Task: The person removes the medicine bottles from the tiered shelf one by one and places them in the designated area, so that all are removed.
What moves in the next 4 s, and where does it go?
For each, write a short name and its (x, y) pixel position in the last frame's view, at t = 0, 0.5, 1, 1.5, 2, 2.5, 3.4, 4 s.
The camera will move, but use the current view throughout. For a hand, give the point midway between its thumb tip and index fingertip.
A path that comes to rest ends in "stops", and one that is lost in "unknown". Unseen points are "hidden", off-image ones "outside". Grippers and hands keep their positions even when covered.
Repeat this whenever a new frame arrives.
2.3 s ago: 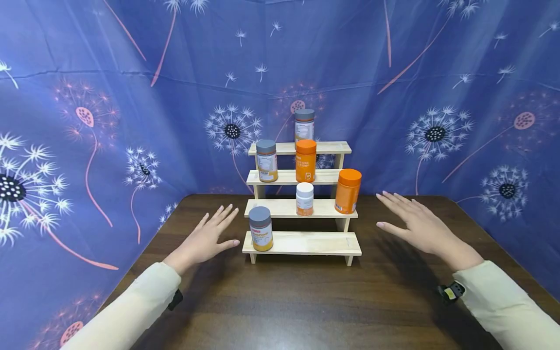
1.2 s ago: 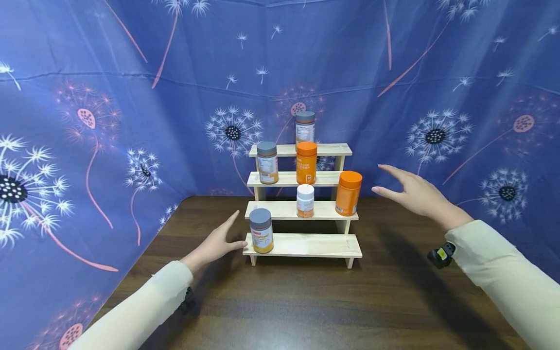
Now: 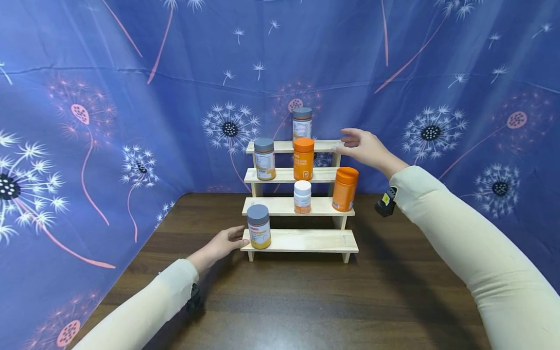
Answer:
gray-lidded medicine bottle: (302, 126) (302, 126) (302, 126) (302, 125) (302, 125) (304, 121) (328, 120) (351, 124)
right hand: (343, 138) (329, 132) (320, 126) (312, 122) (309, 124) (310, 119) (333, 115) (359, 118)

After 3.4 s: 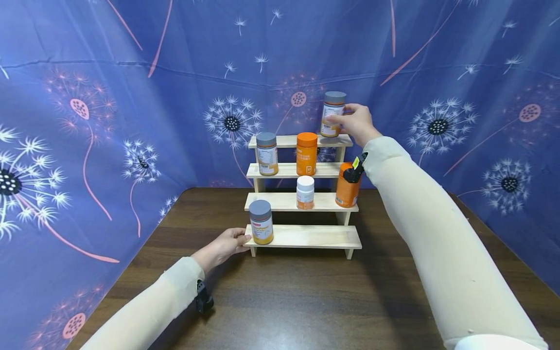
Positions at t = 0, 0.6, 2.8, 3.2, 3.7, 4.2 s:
gray-lidded medicine bottle: (333, 115) (356, 119) hidden (415, 184) (417, 190) (417, 195)
right hand: (337, 110) (364, 112) unknown

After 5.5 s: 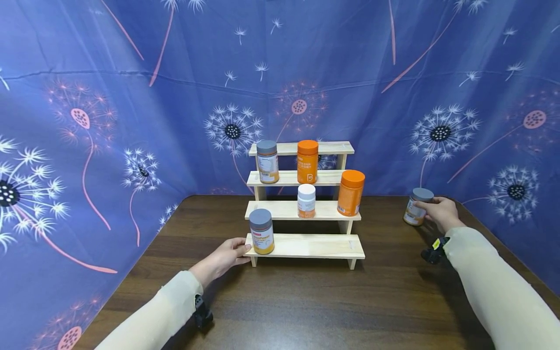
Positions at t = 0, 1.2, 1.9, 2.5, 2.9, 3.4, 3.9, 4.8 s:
right hand: (435, 200) (443, 176) (432, 163) (416, 156) (410, 153) (401, 150) (390, 146) (369, 141)

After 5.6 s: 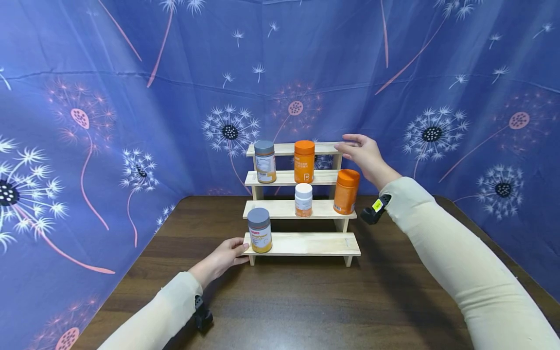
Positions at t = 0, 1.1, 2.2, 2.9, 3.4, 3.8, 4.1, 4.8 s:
orange medicine bottle: (304, 161) (304, 161) (304, 161) (310, 155) (322, 151) (329, 150) (337, 151) (352, 155)
right hand: (346, 139) (317, 144) (312, 148) (318, 139) (330, 136) (338, 136) (346, 136) (362, 140)

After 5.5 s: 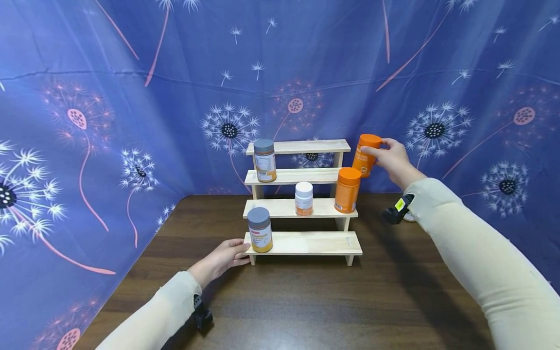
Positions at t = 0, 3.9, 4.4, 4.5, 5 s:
orange medicine bottle: (366, 156) hidden (387, 201) stops

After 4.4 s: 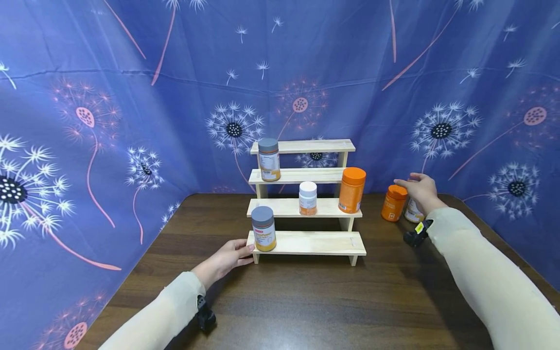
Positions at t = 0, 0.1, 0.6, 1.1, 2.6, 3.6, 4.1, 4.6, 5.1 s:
right hand: (413, 176) (413, 173) (405, 157) (388, 144) (310, 140) (278, 148) (272, 152) stops

